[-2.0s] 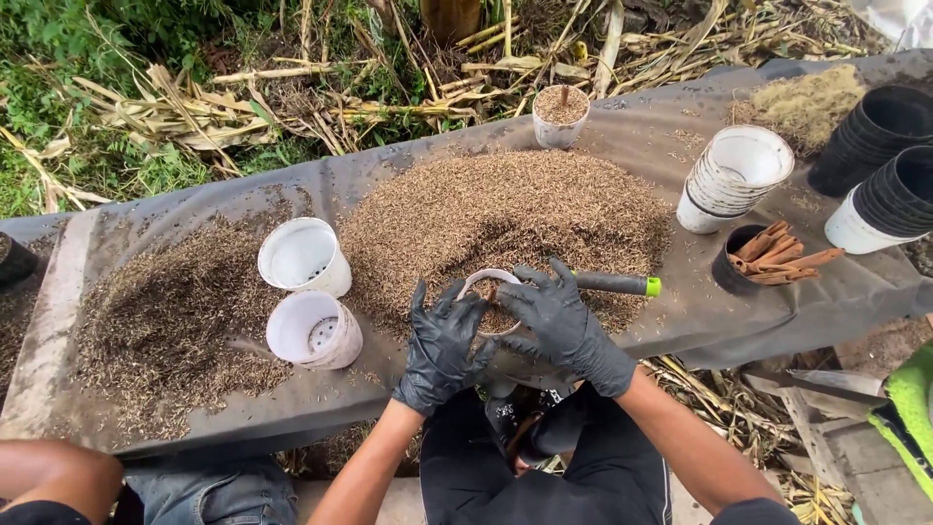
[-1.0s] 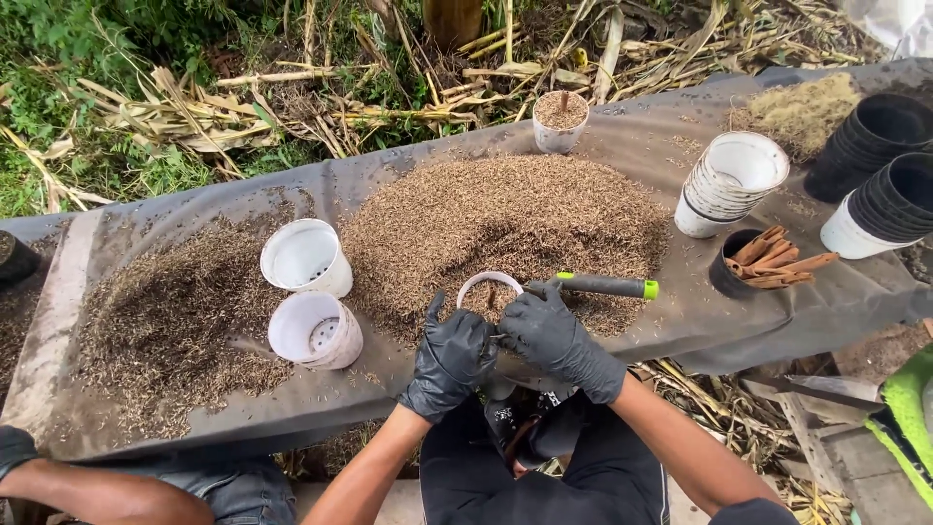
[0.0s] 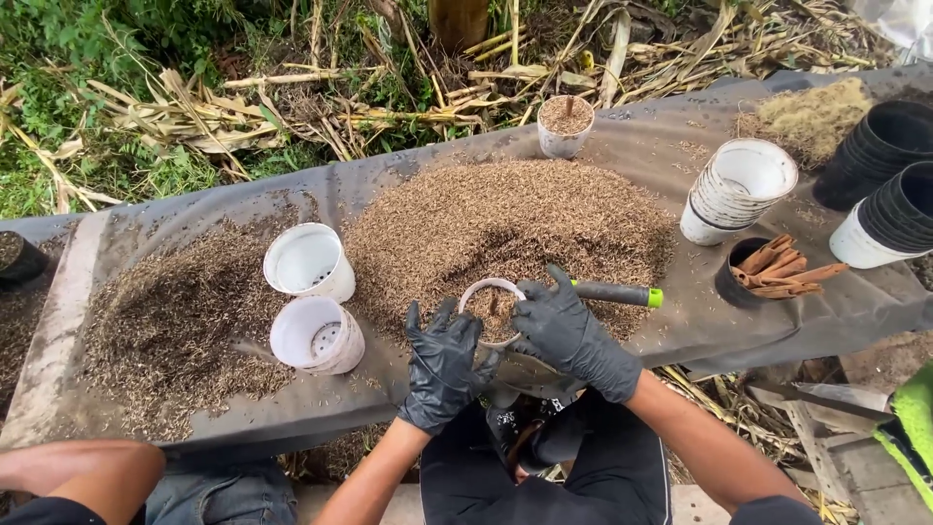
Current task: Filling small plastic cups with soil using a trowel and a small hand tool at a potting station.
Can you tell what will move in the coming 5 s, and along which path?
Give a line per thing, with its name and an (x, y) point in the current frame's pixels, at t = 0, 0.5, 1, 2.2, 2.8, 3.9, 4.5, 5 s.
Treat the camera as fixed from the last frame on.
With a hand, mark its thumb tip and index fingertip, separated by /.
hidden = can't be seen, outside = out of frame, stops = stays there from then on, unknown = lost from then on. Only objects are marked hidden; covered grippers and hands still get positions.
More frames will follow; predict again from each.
left hand: (498, 355)/(487, 333) (514, 361)/(502, 316) (520, 358)/(506, 294) (454, 318)/(486, 305) (498, 355)/(501, 322) (506, 339)/(494, 297) (504, 336)/(491, 298) (501, 353)/(486, 313)
right hand: (510, 341)/(521, 326) (511, 345)/(513, 313) (515, 341)/(510, 315) (513, 355)/(507, 318) (504, 353)/(510, 334) (507, 348)/(507, 307) (507, 345)/(504, 306) (512, 345)/(510, 315)

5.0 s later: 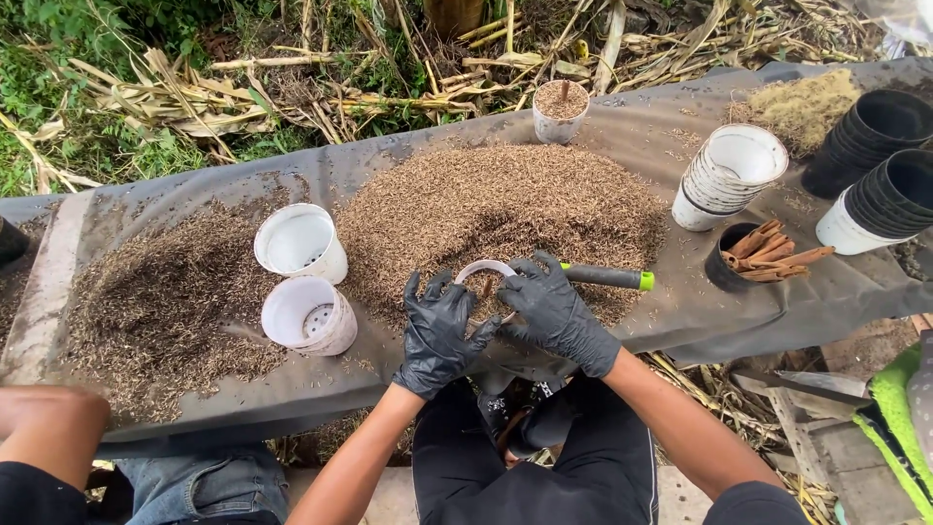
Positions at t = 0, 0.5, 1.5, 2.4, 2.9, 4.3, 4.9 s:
left hand: (495, 335)/(480, 296) (492, 325)/(475, 304) (500, 343)/(493, 329) (501, 333)/(490, 298) (499, 331)/(490, 287) (498, 319)/(478, 282) (501, 323)/(479, 300)

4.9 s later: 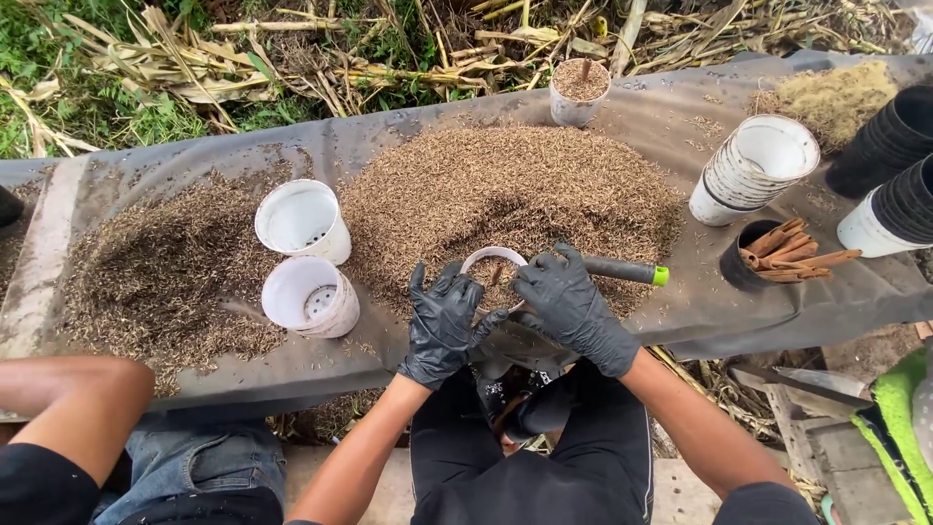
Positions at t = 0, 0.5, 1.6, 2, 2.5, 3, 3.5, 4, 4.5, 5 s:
left hand: (508, 313)/(485, 289) (507, 307)/(481, 295) (513, 307)/(485, 300) (500, 312)/(491, 303) (461, 307)/(474, 280) (501, 335)/(494, 285) (507, 321)/(491, 267) (505, 319)/(489, 267) (498, 314)/(484, 264) (499, 325)/(485, 278)
right hand: (523, 321)/(517, 286) (520, 306)/(519, 296) (508, 316)/(511, 306) (510, 318)/(513, 318) (506, 322)/(503, 300) (514, 312)/(507, 290) (501, 312)/(502, 277) (497, 305)/(495, 275) (498, 295)/(484, 273) (496, 304)/(498, 278)

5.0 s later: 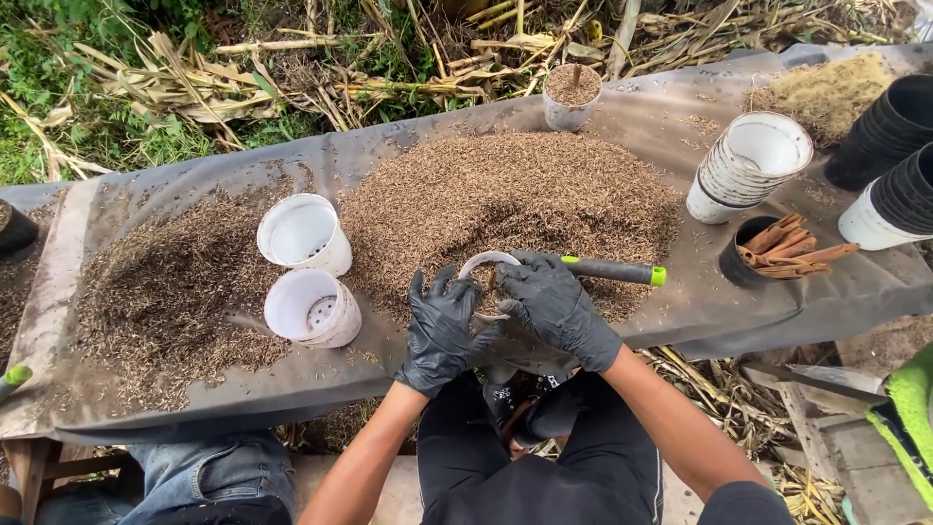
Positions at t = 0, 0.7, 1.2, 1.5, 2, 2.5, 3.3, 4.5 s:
left hand: (500, 330)/(484, 284) (502, 327)/(478, 301) (495, 315)/(486, 319) (499, 315)/(489, 310) (494, 319)/(491, 317) (498, 324)/(492, 302) (506, 322)/(492, 296) (522, 310)/(478, 257)
right hand: (496, 310)/(497, 284) (515, 317)/(518, 309) (509, 311)/(511, 312) (506, 315)/(505, 319) (503, 323)/(504, 309) (514, 319)/(505, 283) (518, 320)/(502, 273) (524, 205)/(526, 185)

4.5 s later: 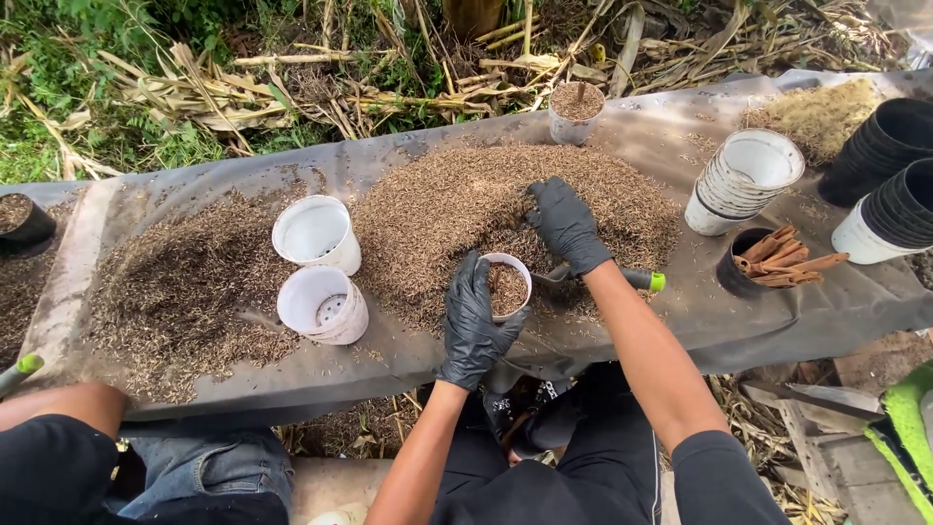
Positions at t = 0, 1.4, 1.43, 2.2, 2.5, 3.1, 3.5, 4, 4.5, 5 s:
right hand: (528, 212)/(531, 192) (507, 234)/(507, 223) (507, 237)/(507, 225) (498, 237)/(503, 229) (498, 229)/(501, 229) (500, 235)/(508, 228) (507, 243)/(512, 222) (491, 240)/(498, 231) (486, 237)/(485, 229) (489, 234)/(492, 238)

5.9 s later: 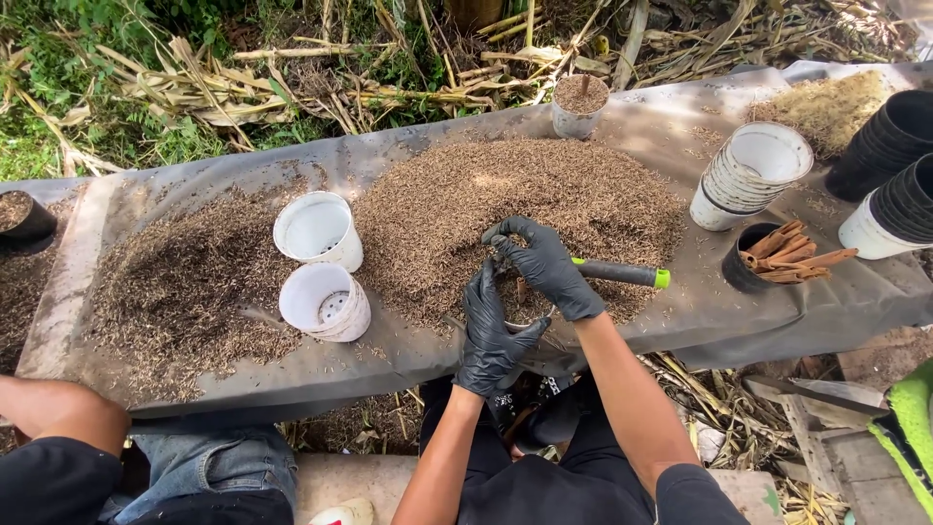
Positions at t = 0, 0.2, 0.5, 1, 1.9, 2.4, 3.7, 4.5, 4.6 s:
left hand: (550, 318)/(489, 259) (553, 320)/(485, 260) (540, 311)/(496, 261) (519, 258)/(516, 254) (417, 331)/(416, 329) (361, 432)/(349, 428) (552, 320)/(502, 255) (533, 316)/(486, 251) (532, 315)/(486, 253)
right hand: (489, 236)/(486, 234) (499, 221)/(494, 222) (517, 214)/(507, 215) (521, 205)/(508, 206) (523, 214)/(512, 212) (515, 228)/(503, 225) (521, 227)/(510, 227) (489, 220)/(482, 222) (488, 220)/(481, 221)

